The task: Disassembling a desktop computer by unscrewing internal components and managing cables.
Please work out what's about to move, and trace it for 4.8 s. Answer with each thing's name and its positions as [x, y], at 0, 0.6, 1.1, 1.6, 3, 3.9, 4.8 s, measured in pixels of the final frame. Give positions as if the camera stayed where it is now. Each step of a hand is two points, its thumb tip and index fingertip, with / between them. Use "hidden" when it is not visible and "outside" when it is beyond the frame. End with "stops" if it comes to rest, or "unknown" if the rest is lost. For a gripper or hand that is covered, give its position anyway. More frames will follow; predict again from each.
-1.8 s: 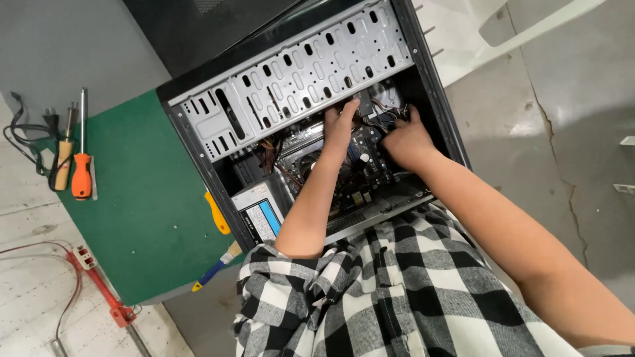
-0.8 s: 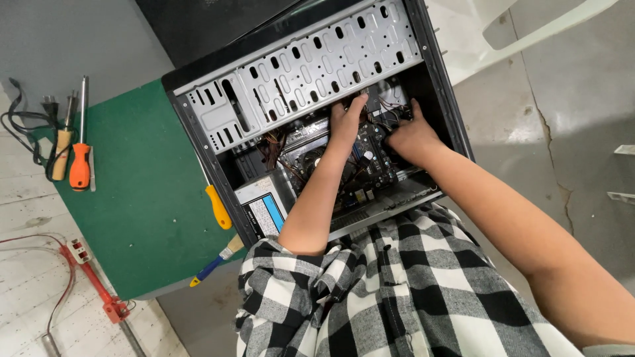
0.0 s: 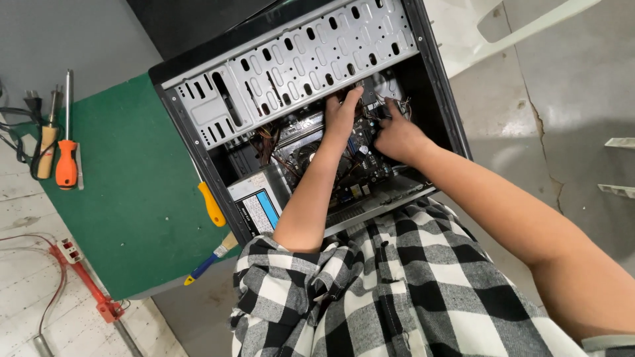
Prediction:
bundle of thin multicolored wires: [389, 109] [387, 111] [388, 110] [388, 110] [389, 122] [387, 119] [384, 125]
right hand: [388, 141]/[387, 146] [387, 152]/[385, 143] [389, 146]/[387, 137] [392, 139]/[385, 131] [392, 153]/[395, 141] [387, 143]/[394, 136] [387, 146]/[394, 142]

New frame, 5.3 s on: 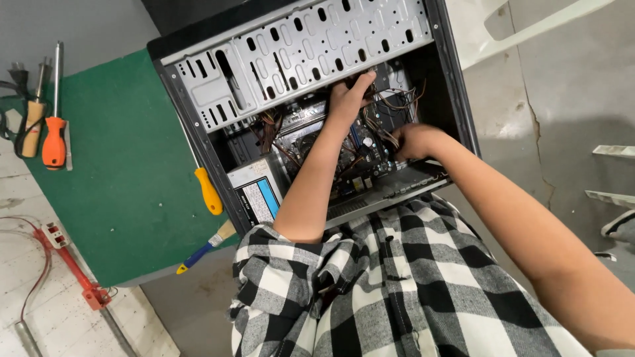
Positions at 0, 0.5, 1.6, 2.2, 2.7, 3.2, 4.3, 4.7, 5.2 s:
bundle of thin multicolored wires: [389, 131] [387, 138] [383, 143] stops
left hand: [378, 71]/[362, 71] [374, 72]/[379, 78] [374, 72]/[372, 91] [373, 73]/[373, 66] [372, 73]/[376, 85] [373, 72]/[378, 74] [373, 72]/[378, 78] [374, 73]/[374, 69] [375, 73]/[373, 88]
right hand: [398, 159]/[394, 146] [400, 164]/[388, 154] [408, 154]/[402, 160] [404, 163]/[397, 156] [405, 157]/[403, 159] [401, 164]/[395, 155] [401, 166]/[396, 153] [401, 167]/[403, 157] [403, 165]/[403, 158]

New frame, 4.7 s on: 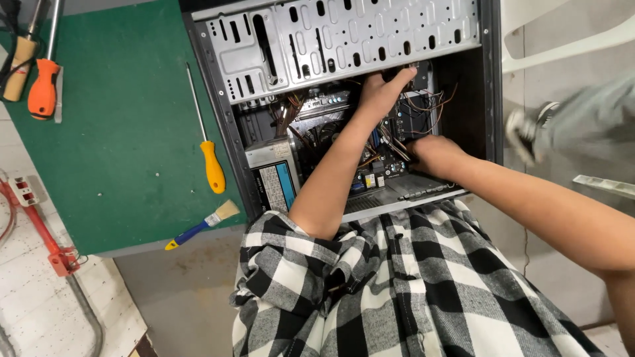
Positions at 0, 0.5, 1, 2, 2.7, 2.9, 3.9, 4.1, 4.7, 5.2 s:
bundle of thin multicolored wires: [399, 146] [399, 146] [400, 144] [406, 138] [405, 136] [404, 131] [402, 133] [409, 128] [419, 114] [412, 105]
left hand: [414, 70]/[410, 66] [415, 71]/[408, 86] [414, 71]/[410, 85] [415, 69]/[409, 59] [416, 69]/[410, 84] [414, 69]/[410, 76] [415, 69]/[415, 78] [415, 71]/[415, 78] [416, 68]/[402, 58] [408, 70]/[387, 62]
right hand: [413, 170]/[415, 160] [414, 168]/[416, 161] [413, 169]/[411, 158] [421, 156]/[410, 139] [412, 146]/[413, 139] [408, 141]/[413, 133] [409, 145]/[409, 140] [424, 138]/[419, 132] [439, 128]/[424, 119] [424, 106]/[413, 103]

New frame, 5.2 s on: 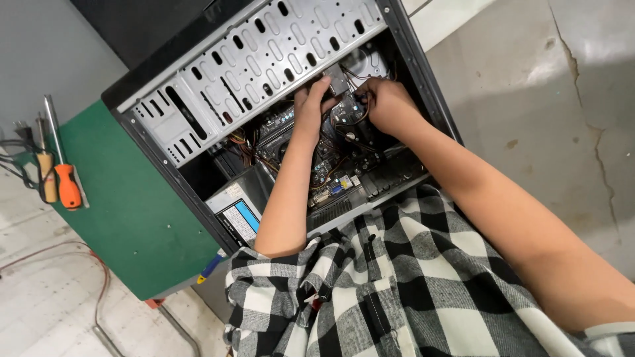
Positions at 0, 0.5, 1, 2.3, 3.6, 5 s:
right hand: [370, 98]/[360, 98] [376, 104]/[377, 104] [383, 115]/[381, 110] [380, 121]/[376, 118] [376, 125]/[375, 122] [371, 106]/[371, 114]

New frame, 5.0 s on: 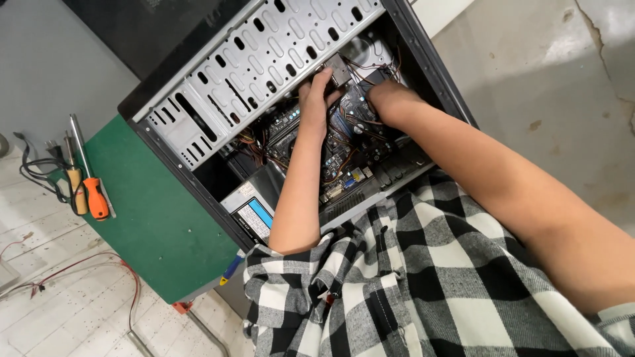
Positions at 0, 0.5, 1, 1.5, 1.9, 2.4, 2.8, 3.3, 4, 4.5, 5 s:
bundle of thin multicolored wires: [365, 103] [368, 106] [364, 113] [366, 112] [370, 109] [372, 108] [374, 107] [372, 109] [363, 121] [367, 123] [371, 125]
left hand: [329, 68]/[331, 63] [329, 70]/[327, 65] [329, 70]/[334, 68] [331, 69]/[330, 62] [331, 69]/[332, 63] [330, 69]/[334, 65] [331, 67]/[336, 66] [332, 65]/[339, 65] [334, 65]/[319, 70] [328, 157]/[312, 121] [220, 263]/[215, 258]
right hand: [376, 97]/[377, 106] [387, 117]/[376, 116] [370, 125]/[370, 118] [370, 115]/[375, 114] [377, 118]/[380, 118] [379, 115]/[384, 113] [391, 122]/[386, 116] [389, 122]/[387, 112] [362, 124]/[364, 108] [387, 156]/[371, 128] [240, 279]/[226, 267]

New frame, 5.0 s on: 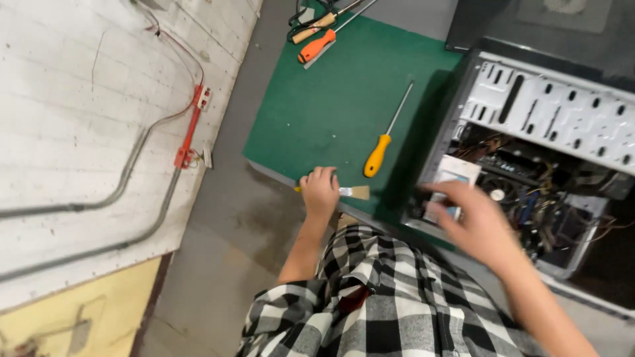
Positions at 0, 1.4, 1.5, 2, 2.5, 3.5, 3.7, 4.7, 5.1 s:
yellow-handled screwdriver: [385, 139] [383, 250] [380, 249] [379, 248] [384, 251] [382, 253] [382, 253] [390, 249] [407, 254]
small silver screw: [347, 163] [348, 169] [347, 165] [348, 160] [351, 162] [353, 165] [353, 165] [356, 163] [384, 167]
left hand: [333, 176]/[334, 170] [343, 161]/[350, 160] [344, 159]/[351, 161] [345, 159]/[352, 161] [346, 160]/[351, 161] [348, 164]/[358, 167] [347, 163]/[358, 166] [345, 156]/[357, 155] [327, 139]/[325, 132]
right hand: [431, 207]/[423, 188] [388, 282]/[397, 267] [383, 282]/[392, 267] [382, 278]/[391, 265] [387, 282]/[396, 269] [384, 284]/[394, 270] [384, 284]/[394, 270] [393, 280]/[402, 267] [406, 285]/[417, 274]

